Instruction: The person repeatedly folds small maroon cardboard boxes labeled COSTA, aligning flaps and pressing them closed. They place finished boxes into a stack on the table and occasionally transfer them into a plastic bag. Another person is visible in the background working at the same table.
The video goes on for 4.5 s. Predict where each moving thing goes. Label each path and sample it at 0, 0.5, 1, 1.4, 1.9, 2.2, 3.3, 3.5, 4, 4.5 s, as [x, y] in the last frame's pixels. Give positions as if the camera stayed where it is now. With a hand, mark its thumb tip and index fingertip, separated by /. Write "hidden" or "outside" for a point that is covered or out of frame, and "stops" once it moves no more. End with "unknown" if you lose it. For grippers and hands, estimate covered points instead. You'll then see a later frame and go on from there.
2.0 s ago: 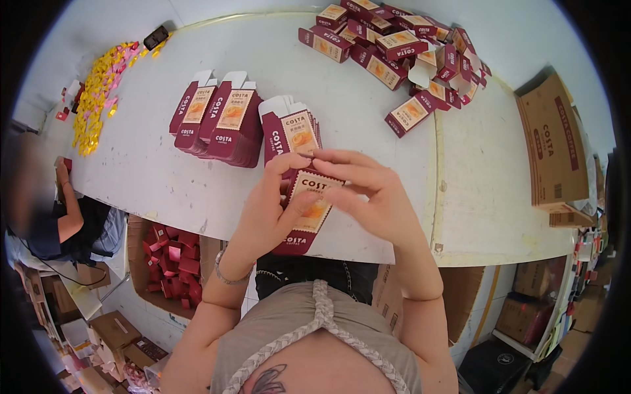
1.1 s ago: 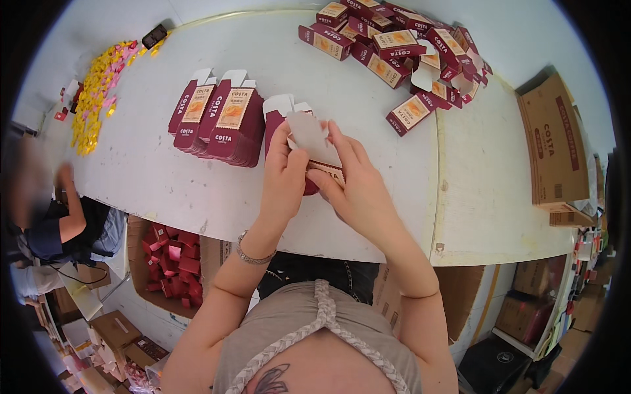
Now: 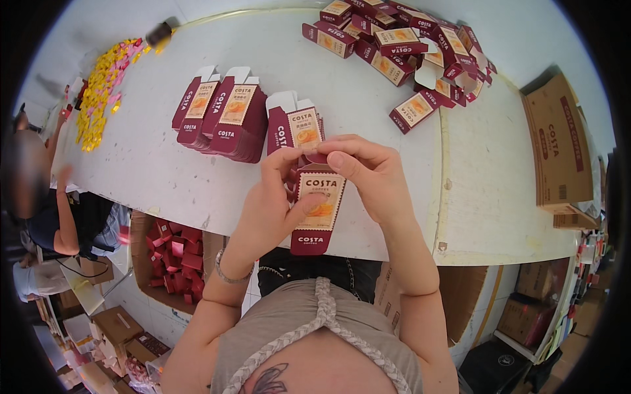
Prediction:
maroon COSTA box: [317, 202] [337, 132] [375, 21] stops
maroon COSTA box: [297, 130] [297, 130] [304, 148] [306, 135] [350, 171] [336, 186] [371, 70] hidden hidden hidden
maroon COSTA box: hidden hidden hidden [334, 127] [334, 127] [334, 127] [334, 127] [353, 133] [341, 157] [347, 186]
left hand: [318, 191]/[293, 149] [280, 169]/[263, 136] [266, 125]/[267, 113] [269, 112]/[259, 102] [332, 151]/[336, 108] [331, 171]/[316, 126] [294, 167]/[268, 127] [287, 168]/[264, 129] [320, 150]/[324, 132] [347, 181]/[338, 133]
right hand: [332, 154]/[322, 148] [358, 130]/[358, 110] [327, 160]/[330, 152] [325, 155]/[321, 143] [335, 153]/[373, 106] [349, 151]/[359, 147] [382, 113]/[388, 88] [359, 137]/[347, 105] [358, 175]/[356, 155] [335, 168]/[378, 124]

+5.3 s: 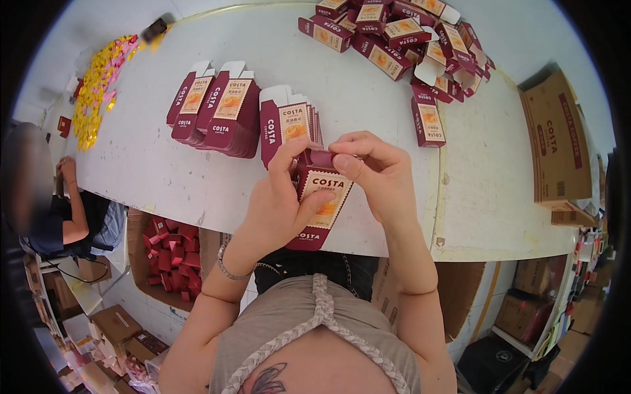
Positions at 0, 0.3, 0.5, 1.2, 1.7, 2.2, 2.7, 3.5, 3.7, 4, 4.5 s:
maroon COSTA box: [318, 197] [312, 198] [406, 39] stops
maroon COSTA box: [288, 126] [288, 126] [288, 126] [316, 152] [322, 205] [311, 207] [302, 175] hidden hidden hidden hidden
maroon COSTA box: hidden hidden hidden hidden [286, 127] [286, 127] [286, 127] [305, 146] [309, 156] [319, 172] [312, 201]
left hand: [331, 192]/[304, 146] [290, 178]/[279, 145] [232, 151]/[216, 125] [298, 126]/[304, 98] [318, 177]/[313, 144] [312, 195]/[294, 145] [274, 181]/[260, 151] [281, 102]/[274, 95] [280, 112]/[275, 88] [295, 142]/[296, 85] [317, 174]/[307, 139]
right hand: [340, 160]/[333, 149] [345, 148]/[339, 134] [331, 113]/[356, 91] [309, 174]/[335, 112] [329, 157]/[333, 141] [325, 163]/[317, 149] [345, 146]/[340, 117] [323, 156]/[324, 131] [308, 165]/[314, 128] [314, 159]/[353, 100] [332, 150]/[333, 140]

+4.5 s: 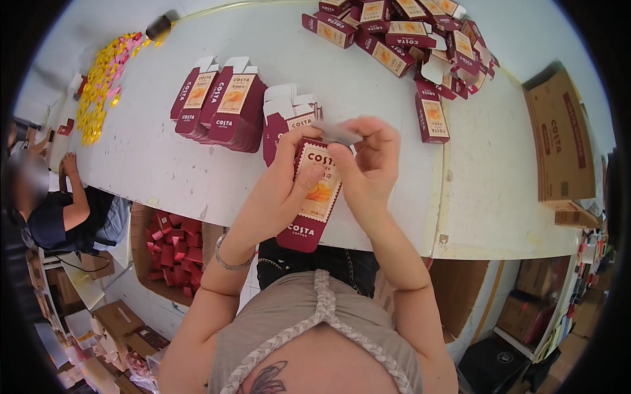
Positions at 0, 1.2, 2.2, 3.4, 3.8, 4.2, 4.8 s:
maroon COSTA box: [314, 192] [272, 10] stops
maroon COSTA box: [291, 126] [301, 152] [310, 187] hidden hidden hidden hidden
maroon COSTA box: hidden [293, 115] [293, 115] [303, 144] [308, 180] [302, 183] [274, 32]
left hand: [319, 167]/[310, 132] [269, 116]/[281, 107] [317, 178]/[298, 136] [280, 123]/[286, 98] [315, 163]/[298, 122] [312, 173]/[285, 135] [228, 145]/[206, 117]
right hand: [335, 143]/[337, 133] [317, 171]/[314, 135] [335, 142]/[327, 133] [308, 167]/[317, 121] [313, 149]/[326, 123] [315, 137]/[307, 129] [324, 110]/[340, 98]

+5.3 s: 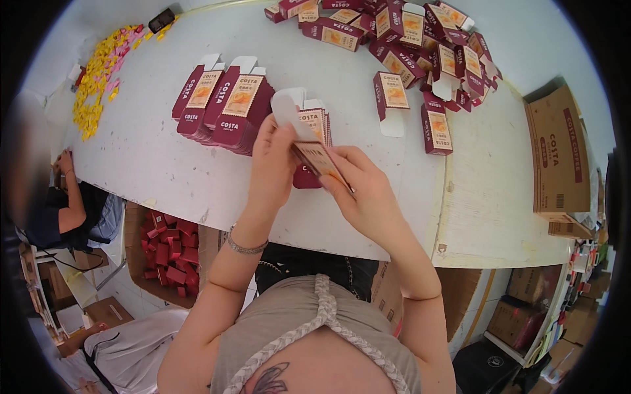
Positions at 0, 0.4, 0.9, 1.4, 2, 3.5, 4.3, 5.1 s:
maroon COSTA box: [317, 163] [325, 183] [320, 197] [345, 97] [414, 86] stops
maroon COSTA box: hidden hidden [303, 126] [303, 126] [319, 164] [317, 219] hidden hidden
maroon COSTA box: hidden hidden hidden hidden [334, 128] [334, 128] [375, 141] [327, 205]
left hand: [286, 123]/[297, 105] [330, 184]/[300, 121] [326, 189]/[302, 148] [282, 164]/[253, 126] [283, 128]/[294, 111] [320, 204]/[309, 178] [327, 144]/[317, 118] [331, 188]/[298, 134]
right hand: [319, 183]/[324, 145] [318, 165]/[349, 118] [344, 149]/[335, 137] [359, 119]/[364, 100] [328, 184]/[328, 155] [332, 209]/[321, 181] [375, 159]/[384, 151] [338, 168]/[343, 151]

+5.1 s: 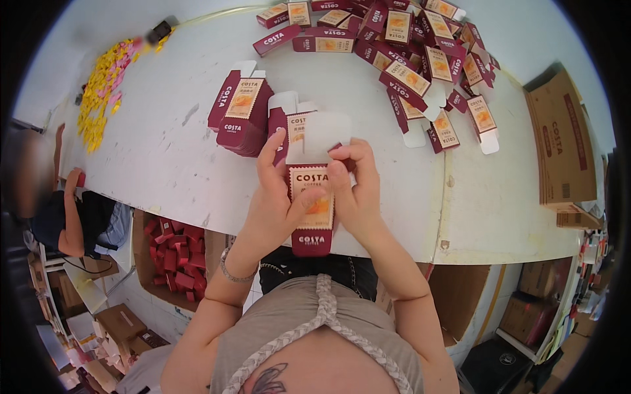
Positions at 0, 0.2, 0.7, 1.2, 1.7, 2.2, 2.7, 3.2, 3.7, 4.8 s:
maroon COSTA box: [312, 202] [308, 207] [296, 208] [292, 217] [310, 15] stops
maroon COSTA box: [293, 133] [293, 133] [293, 133] [293, 133] [322, 140] [298, 161] [331, 186] [305, 216] [309, 207] [357, 39]
maroon COSTA box: hidden hidden hidden hidden hidden [301, 133] [301, 133] [301, 133] [301, 133] [316, 165]
left hand: [321, 186]/[287, 135] [316, 190]/[292, 153] [314, 196]/[293, 156] [288, 194]/[275, 160] [261, 148]/[250, 126] [269, 124]/[267, 108] [312, 160]/[312, 106] [316, 190]/[309, 161] [322, 195]/[298, 158] [289, 142]/[289, 113]
right hand: [328, 166]/[332, 149] [326, 172]/[322, 166] [317, 166]/[306, 155] [323, 171]/[316, 151] [331, 145]/[338, 131] [320, 169]/[313, 149] [317, 168]/[363, 108] [314, 175]/[316, 165] [324, 168]/[316, 154] [313, 188]/[316, 140]

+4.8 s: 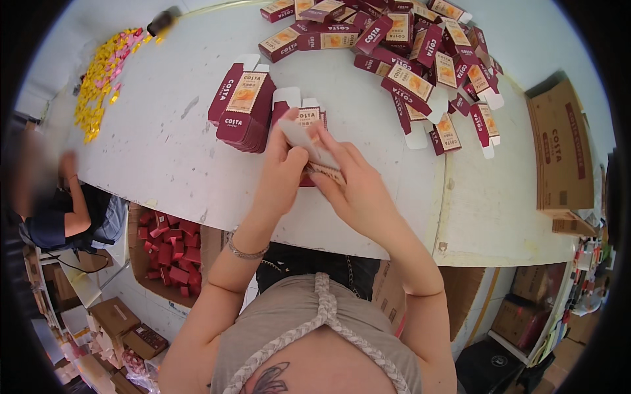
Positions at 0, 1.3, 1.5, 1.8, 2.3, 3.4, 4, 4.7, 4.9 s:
maroon COSTA box: [320, 165] [312, 205] [309, 208] [399, 14] hidden hidden hidden hidden hidden
maroon COSTA box: [294, 116] [294, 116] [294, 116] [301, 138] [317, 158] [317, 203] hidden hidden hidden
maroon COSTA box: hidden hidden hidden hidden [298, 123] [298, 123] [301, 138] [309, 163] [300, 173]
left hand: [293, 140]/[293, 110] [317, 204]/[307, 156] [297, 188]/[283, 145] [267, 158]/[252, 127] [293, 132]/[295, 107] [319, 200]/[313, 154] [264, 153]/[250, 125] [290, 127]/[303, 109] [284, 131]/[292, 103]
right hand: [316, 188]/[321, 140] [332, 180]/[320, 155] [344, 155]/[338, 129] [321, 133]/[332, 121] [319, 184]/[324, 139] [342, 168]/[334, 146] [313, 140]/[336, 119] [305, 184]/[323, 124] [289, 198]/[322, 128]

